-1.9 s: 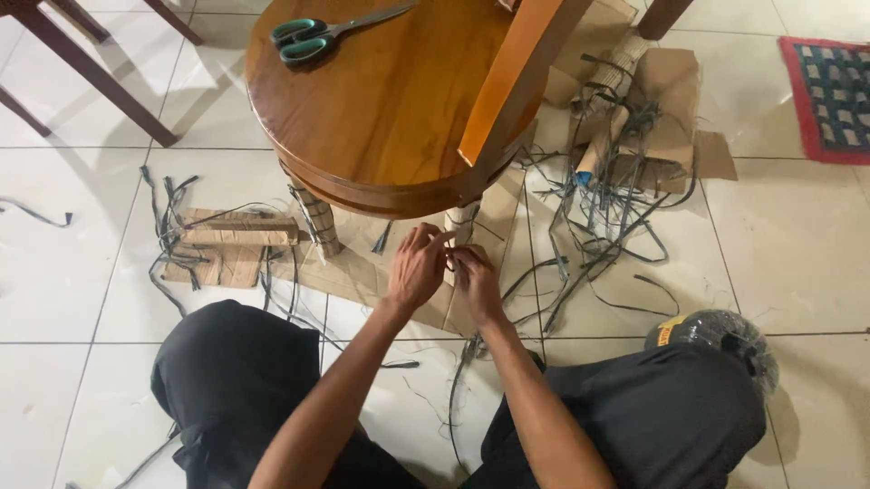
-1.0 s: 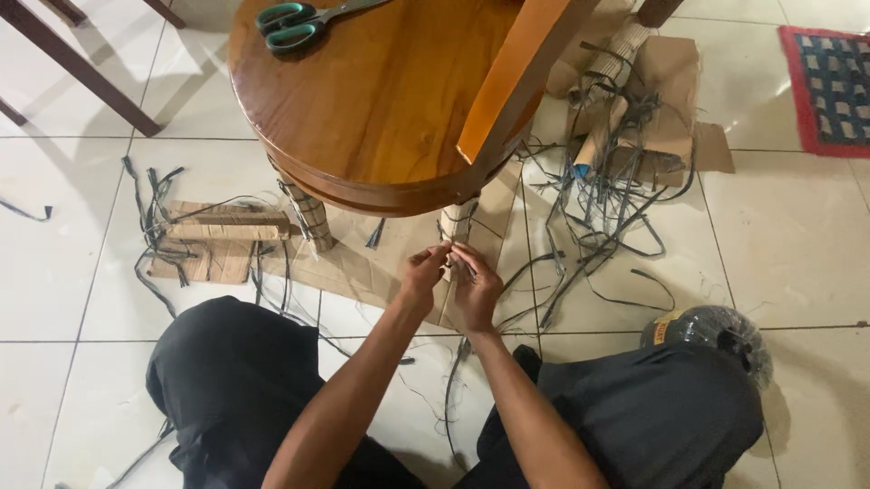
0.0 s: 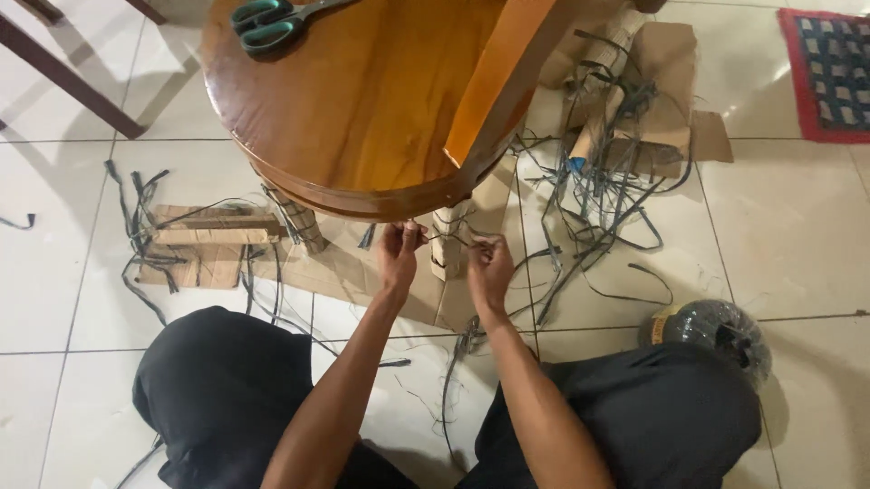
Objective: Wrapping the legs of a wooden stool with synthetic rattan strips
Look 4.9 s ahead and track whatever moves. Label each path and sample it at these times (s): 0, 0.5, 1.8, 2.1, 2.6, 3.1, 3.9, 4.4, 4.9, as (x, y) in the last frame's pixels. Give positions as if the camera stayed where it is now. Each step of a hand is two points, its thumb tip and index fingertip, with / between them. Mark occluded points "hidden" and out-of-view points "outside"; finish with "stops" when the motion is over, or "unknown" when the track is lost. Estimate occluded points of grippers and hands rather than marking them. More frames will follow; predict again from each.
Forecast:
dark rattan strip: (447, 236) (446, 239) (452, 244) (449, 242) (450, 240) (444, 239) (467, 227) stops
left hand: (411, 222)/(414, 228) (436, 240)/(434, 235) (443, 244)/(442, 245) (441, 244)/(438, 245) (445, 244)/(441, 240) (423, 237)/(424, 237) (568, 406)/(521, 389) unknown
right hand: (471, 240)/(473, 241) (453, 243)/(450, 256) (454, 246)/(448, 248) (450, 239)/(445, 248) (452, 238)/(447, 248) (462, 238)/(454, 250) (440, 307)/(438, 314) (430, 310)/(426, 316) (429, 320)/(428, 316)

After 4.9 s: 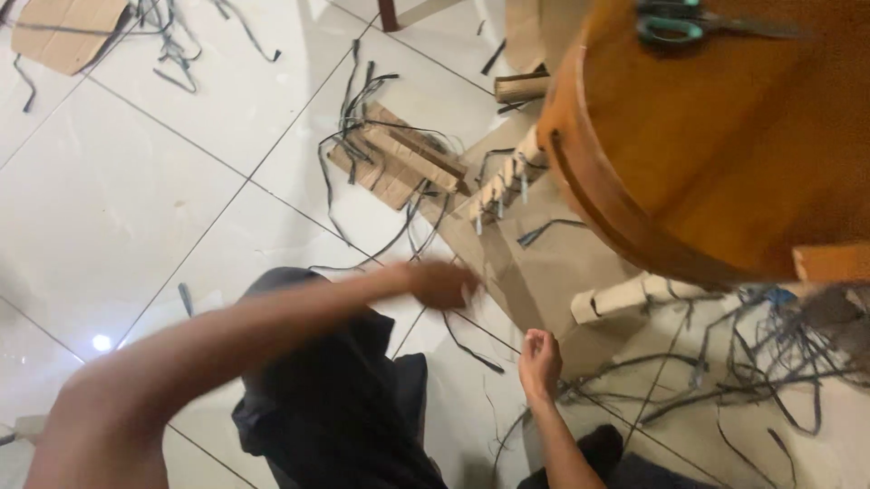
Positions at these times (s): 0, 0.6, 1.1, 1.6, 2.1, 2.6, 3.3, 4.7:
grey rattan strip with frayed end: (348, 102) (351, 131) (345, 160) (371, 160) (533, 304) (605, 311) (633, 331) (629, 305)
thin dark rattan strip: hidden hidden hidden hidden hidden (506, 303) (493, 272) (493, 272)
left hand: (460, 311)/(462, 302) (386, 155)/(361, 141) (354, 184)/(355, 183) (362, 170)/(366, 166) (502, 311)/(506, 310) (504, 322)/(504, 317) (621, 325)/(623, 317) (619, 282)/(607, 282)
right hand: (529, 342)/(529, 338) (522, 370)/(518, 369) (513, 366)/(511, 361) (497, 324)/(493, 320) (551, 298)/(534, 282) (655, 357)/(651, 352) (622, 333)/(617, 328) (613, 312)/(620, 297)

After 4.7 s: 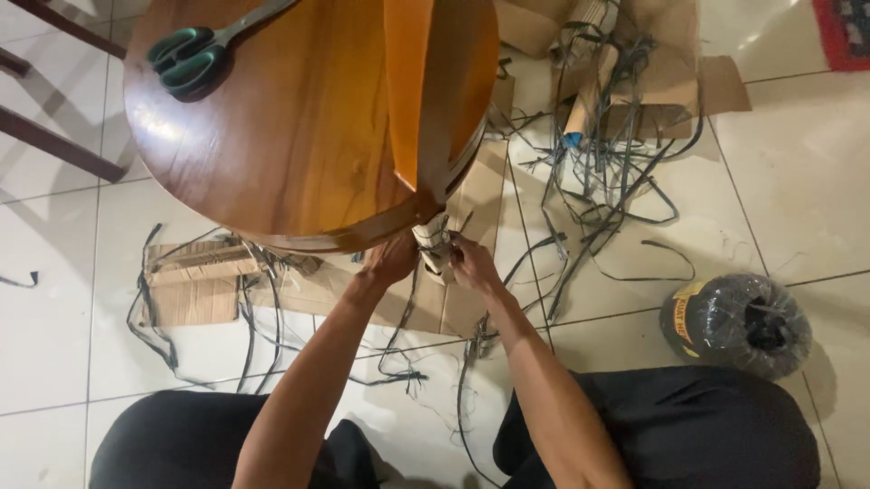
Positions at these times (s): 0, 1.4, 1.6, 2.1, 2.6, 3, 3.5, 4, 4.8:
grey rattan strip with frayed end: (435, 251) (429, 293) (440, 288) (437, 292) (423, 286) (438, 284) (434, 282) (442, 278) (432, 267)
left hand: (421, 237)/(411, 245) (431, 283)/(433, 282) (432, 279)/(435, 278) (432, 278)/(431, 276) (420, 270)/(420, 275) (441, 281)/(436, 284) (427, 276)/(427, 291) (427, 278)/(425, 289) (390, 260)/(397, 270)
right hand: (451, 257)/(447, 240) (432, 311)/(423, 317) (425, 315)/(414, 322) (440, 290)/(436, 296) (422, 300)/(417, 310) (447, 276)/(440, 286) (434, 279)/(428, 279) (455, 272)/(450, 279) (472, 268)/(470, 270)

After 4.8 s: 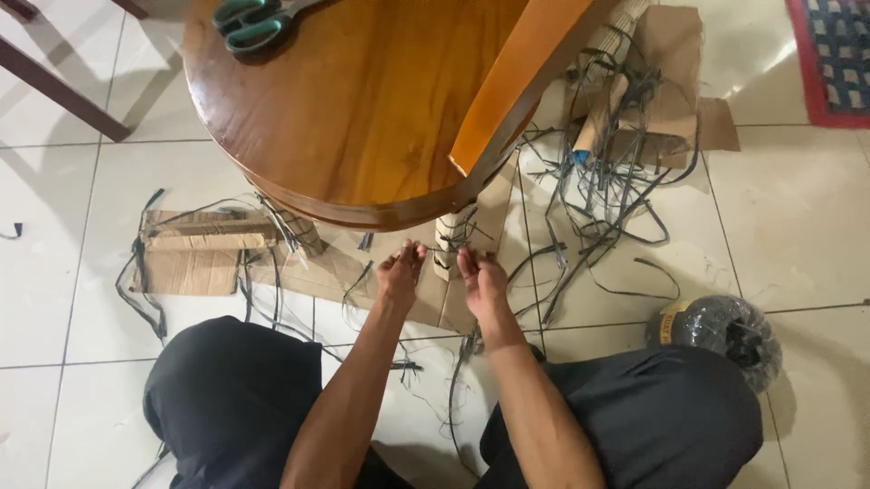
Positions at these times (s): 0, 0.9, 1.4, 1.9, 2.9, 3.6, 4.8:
left hand: (406, 240)/(410, 251) (436, 255)/(433, 261) (437, 258)/(437, 260) (443, 260)/(441, 260) (447, 262)/(444, 261) (442, 260)/(442, 261) (389, 273)/(386, 270)
right hand: (481, 257)/(479, 258) (458, 256)/(457, 254) (447, 269)/(436, 271) (451, 266)/(456, 253) (450, 256)/(446, 255) (443, 265)/(441, 254) (474, 288)/(469, 291)

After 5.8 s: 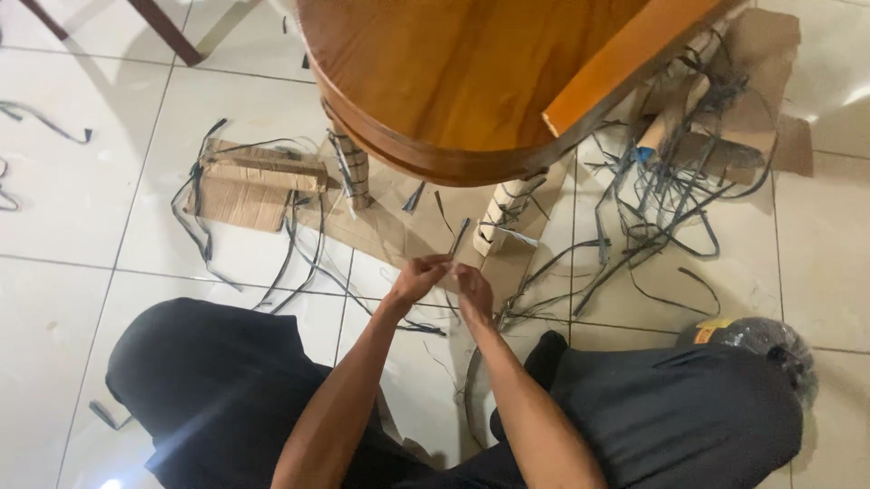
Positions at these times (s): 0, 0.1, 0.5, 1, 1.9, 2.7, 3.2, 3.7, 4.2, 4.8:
thin dark rattan strip: (451, 258) (454, 265) (478, 275) (489, 248) (484, 242) (494, 240) (488, 257) (490, 259) (489, 257) (483, 251)
left hand: (448, 269)/(450, 259) (456, 272)/(458, 262) (448, 264)/(449, 250) (471, 252)/(473, 236) (483, 250)/(469, 223) (491, 242)/(476, 235) (477, 257)/(471, 265) (474, 269)/(465, 281) (476, 275)/(467, 284) (477, 278)/(469, 286)
right hand: (461, 270)/(454, 268) (452, 273)/(447, 272) (531, 277)/(526, 278) (501, 234)/(503, 225) (491, 239)/(493, 227) (506, 250)/(504, 238) (490, 262)/(491, 262) (499, 261)/(496, 253) (495, 252)/(491, 244) (486, 252)/(483, 244)

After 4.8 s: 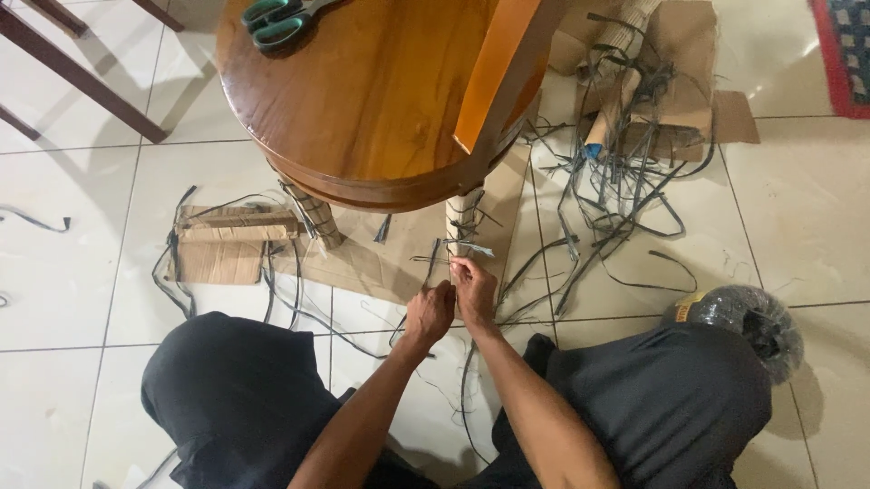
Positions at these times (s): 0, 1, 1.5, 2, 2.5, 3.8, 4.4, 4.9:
left hand: (452, 293)/(446, 301) (443, 282)/(452, 256) (429, 278)/(435, 276) (439, 264)/(450, 254) (460, 259)/(448, 264) (417, 242)/(415, 247) (438, 247)/(443, 245) (450, 254)/(448, 259)
right hand: (453, 266)/(449, 259) (450, 272)/(442, 272) (461, 261)/(451, 258) (461, 261)/(457, 256) (462, 259)/(462, 253) (474, 260)/(471, 266) (485, 256)/(488, 256) (475, 261)/(480, 253)

